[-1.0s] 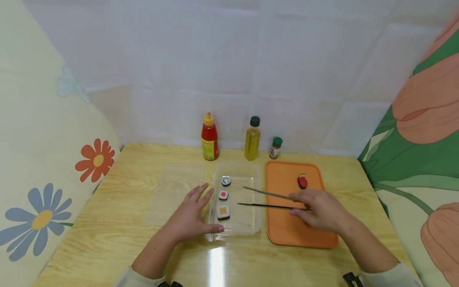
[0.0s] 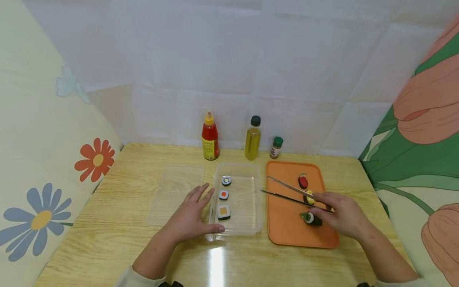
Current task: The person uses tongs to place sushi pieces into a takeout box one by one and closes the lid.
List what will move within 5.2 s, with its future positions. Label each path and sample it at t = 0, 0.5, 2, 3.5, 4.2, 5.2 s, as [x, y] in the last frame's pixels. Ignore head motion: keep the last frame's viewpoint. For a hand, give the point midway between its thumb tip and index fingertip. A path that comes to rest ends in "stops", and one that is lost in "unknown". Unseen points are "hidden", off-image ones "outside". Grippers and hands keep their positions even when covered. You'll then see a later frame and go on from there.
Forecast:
metal tongs: [297, 195] [308, 194] [328, 193] [325, 193] [318, 192] [300, 186]
red-topped sushi piece: [303, 182] [303, 182] [303, 182] [301, 177] [292, 175] [272, 172]
right hand: [294, 203] [305, 202] [322, 202] [318, 200] [313, 199] [297, 194]

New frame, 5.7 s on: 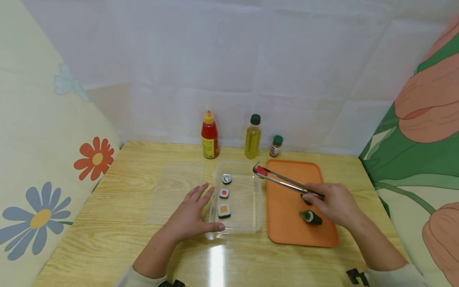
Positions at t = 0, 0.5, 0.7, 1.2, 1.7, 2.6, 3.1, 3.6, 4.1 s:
metal tongs: [290, 183] [281, 184] [278, 184] [272, 180] [268, 176] [259, 173] [260, 173] [267, 173] [273, 175]
red-topped sushi piece: [261, 171] [251, 175] [248, 177] [245, 177] [243, 177] stops
right hand: [287, 191] [278, 190] [275, 190] [270, 184] [267, 178] [256, 174] [256, 174] [265, 175] [269, 178]

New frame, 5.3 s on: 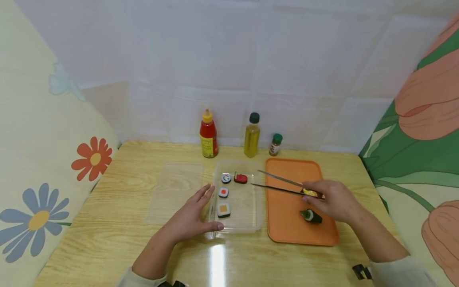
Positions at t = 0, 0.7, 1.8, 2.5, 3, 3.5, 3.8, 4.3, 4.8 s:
metal tongs: [288, 185] [300, 191] [323, 203] [334, 211] [336, 214] [333, 213] [330, 210] [321, 204] [312, 197]
yellow corn sushi piece: [309, 194] [309, 194] [309, 194] [309, 194] [308, 195] [306, 193] [302, 192] [292, 188] [283, 182]
right hand: [286, 192] [298, 199] [319, 211] [329, 220] [331, 223] [330, 222] [326, 219] [318, 212] [310, 205]

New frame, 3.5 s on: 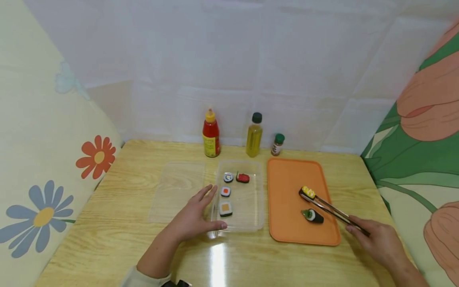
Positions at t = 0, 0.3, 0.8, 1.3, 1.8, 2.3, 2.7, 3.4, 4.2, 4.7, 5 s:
metal tongs: [335, 213] [332, 210] [323, 204] [314, 197] [305, 191] [294, 190] [286, 189] [277, 187] [264, 183] stops
yellow corn sushi piece: [308, 193] [304, 191] [294, 187] [285, 181] [276, 177] [264, 178] [256, 180] [246, 184] [238, 186] stops
right hand: [331, 222] [328, 219] [319, 212] [312, 205] [304, 198] [292, 196] [285, 195] [274, 190] [262, 183] stops

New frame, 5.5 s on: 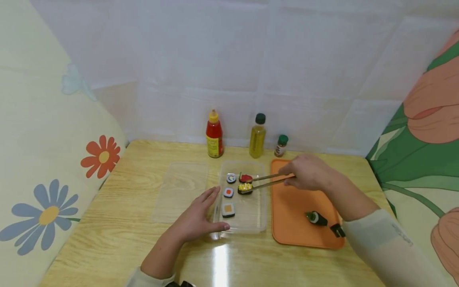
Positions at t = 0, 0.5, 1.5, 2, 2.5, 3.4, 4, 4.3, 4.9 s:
metal tongs: [268, 180] [273, 181] [283, 188] [293, 194] [306, 200] [337, 221] [347, 230] [352, 231] [354, 236]
right hand: [265, 180] [270, 182] [281, 193] [293, 200] [304, 208] [333, 229] [342, 237] [347, 238] [351, 244]

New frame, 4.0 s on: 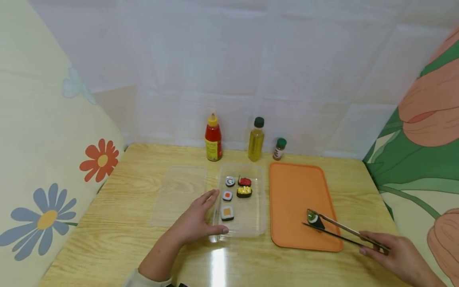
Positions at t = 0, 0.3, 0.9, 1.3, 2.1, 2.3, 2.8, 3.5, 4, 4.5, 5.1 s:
metal tongs: [346, 232] [351, 233] [352, 239] [352, 237] [342, 227] [337, 224] [329, 216] [317, 208] [307, 205] [293, 204] [281, 205]
cone-shaped sushi hand roll: [316, 220] [315, 221] [316, 220] [316, 217] [307, 209] [301, 207] [292, 202] [280, 197] [269, 196] [257, 200] [247, 206]
right hand: [341, 239] [346, 241] [349, 246] [350, 246] [340, 235] [335, 231] [325, 224] [314, 216] [304, 211] [292, 208] [281, 205]

